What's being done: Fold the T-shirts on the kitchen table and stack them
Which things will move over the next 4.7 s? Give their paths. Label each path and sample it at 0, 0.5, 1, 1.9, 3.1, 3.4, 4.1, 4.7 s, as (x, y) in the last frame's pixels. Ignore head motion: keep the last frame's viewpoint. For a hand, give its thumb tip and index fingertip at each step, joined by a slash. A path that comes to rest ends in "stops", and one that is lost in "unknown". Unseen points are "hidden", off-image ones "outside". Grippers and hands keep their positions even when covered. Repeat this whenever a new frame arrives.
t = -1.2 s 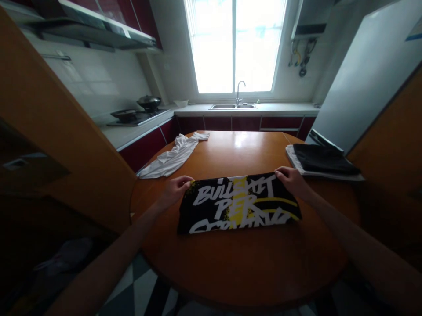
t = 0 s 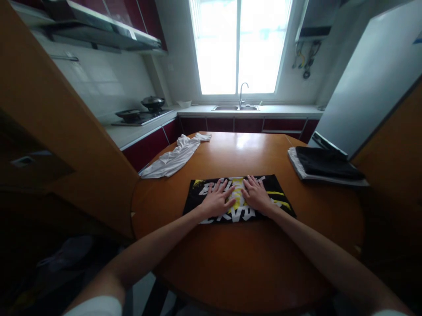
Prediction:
black T-shirt with yellow and white print: (238, 197) (238, 197) (238, 197) (238, 197) (238, 197) (238, 195) (237, 189) (226, 191)
left hand: (236, 201)/(235, 187) (240, 192)/(238, 180) (236, 186)/(237, 177) (238, 188)/(239, 180) (245, 199)/(248, 187) (250, 211)/(255, 197) (250, 208)/(255, 196) (245, 188)/(248, 178)
right hand: (242, 190)/(242, 180) (245, 186)/(248, 177) (242, 187)/(245, 177) (245, 188)/(249, 178) (273, 174)/(275, 172) unknown

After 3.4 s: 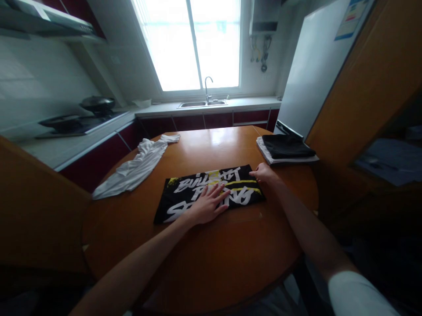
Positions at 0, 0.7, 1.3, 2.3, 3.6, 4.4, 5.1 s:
black T-shirt with yellow and white print: (210, 192) (209, 188) (198, 193) (184, 195) stops
left hand: (227, 206)/(231, 191) (227, 204)/(231, 190) (219, 185)/(221, 175) (176, 187)/(177, 174) (190, 185)/(187, 176) (190, 185)/(187, 176) (166, 176)/(170, 170)

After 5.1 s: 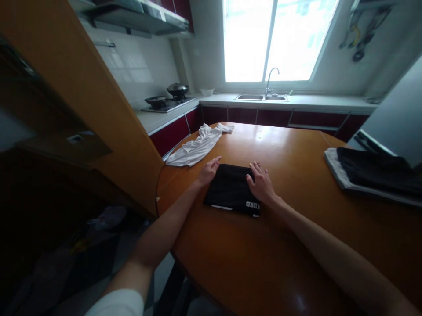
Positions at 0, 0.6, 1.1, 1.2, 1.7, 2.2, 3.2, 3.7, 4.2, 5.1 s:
black T-shirt with yellow and white print: (233, 189) (233, 188) (232, 187) (234, 186) (231, 185) (231, 185) (257, 158) (361, 154) (399, 156) (359, 171)
left hand: (221, 161)/(224, 157) (222, 169)/(217, 166) (222, 170)/(217, 167) (223, 169)/(220, 165) (224, 165)/(219, 157) (226, 165)/(221, 153) (234, 150)/(211, 120) (344, 132)/(314, 101) (374, 128)/(343, 116) (370, 159)/(365, 148)
right hand: (246, 176)/(247, 165) (253, 174)/(253, 167) (253, 175)/(261, 170) (253, 175)/(261, 170) (252, 173)/(261, 167) (252, 173)/(261, 167) (283, 152)/(281, 147) (419, 144)/(417, 138) outside (374, 149)/(376, 148)

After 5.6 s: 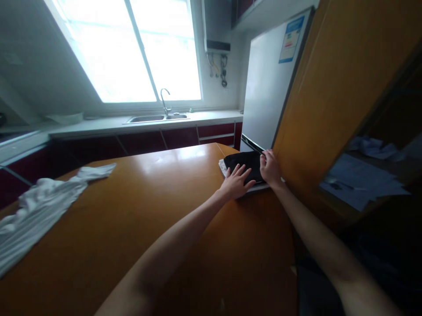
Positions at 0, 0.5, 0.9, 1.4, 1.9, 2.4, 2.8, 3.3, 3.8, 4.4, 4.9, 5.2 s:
white T-shirt: (41, 209) (41, 209) (41, 209) (41, 209) (48, 227) (158, 236) (156, 232) (169, 216) (176, 233) (183, 227) (189, 230) (191, 229)
left hand: (255, 182)/(251, 169) (169, 222)/(169, 208) (140, 250)/(142, 232) (112, 244)/(115, 232) (57, 263)/(56, 260) (121, 251)/(131, 239) (110, 249)/(115, 248) (116, 253)/(125, 247) (106, 245)/(107, 237) (116, 247)/(110, 244) (133, 271)/(123, 280) (121, 250)/(132, 235)
right hand: (261, 157)/(259, 152) (183, 210)/(180, 204) (161, 233)/(166, 219) (165, 234)/(167, 220) (166, 233)/(167, 220) (169, 221)/(165, 217) (157, 241)/(153, 237) (191, 202)/(187, 199) (154, 239)/(160, 241) (180, 217)/(190, 216) (161, 229)/(165, 226) (182, 209)/(192, 210)

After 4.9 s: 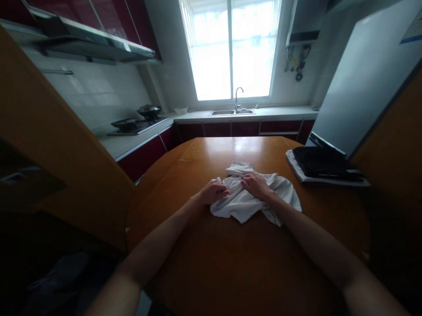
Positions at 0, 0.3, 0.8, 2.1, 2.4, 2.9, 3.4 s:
left hand: (230, 193)/(223, 197) (224, 181)/(228, 177) (226, 186)/(223, 185) (211, 173)/(210, 172) (210, 173)/(209, 173) (214, 172)/(214, 174) (214, 175)/(216, 174)
right hand: (242, 180)/(242, 181) (255, 174)/(260, 178) (246, 179)/(245, 179) (259, 173)/(256, 173) (244, 180)/(244, 180) (244, 183)/(242, 184) (247, 178)/(251, 183)

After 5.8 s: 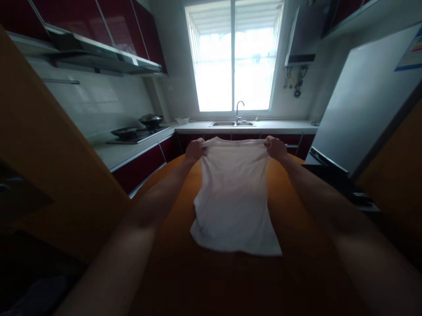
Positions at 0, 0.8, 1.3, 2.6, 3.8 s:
white T-shirt: (235, 195) (232, 184) (232, 187) (233, 192) (233, 191)
left hand: (209, 147)/(206, 146) (199, 203)/(208, 193) (195, 208)/(198, 206) (221, 228)/(222, 231) (229, 233)/(238, 228)
right hand: (265, 145)/(264, 145) (268, 201)/(263, 202) (274, 212)/(276, 214) (256, 225)/(258, 231) (252, 227)/(241, 215)

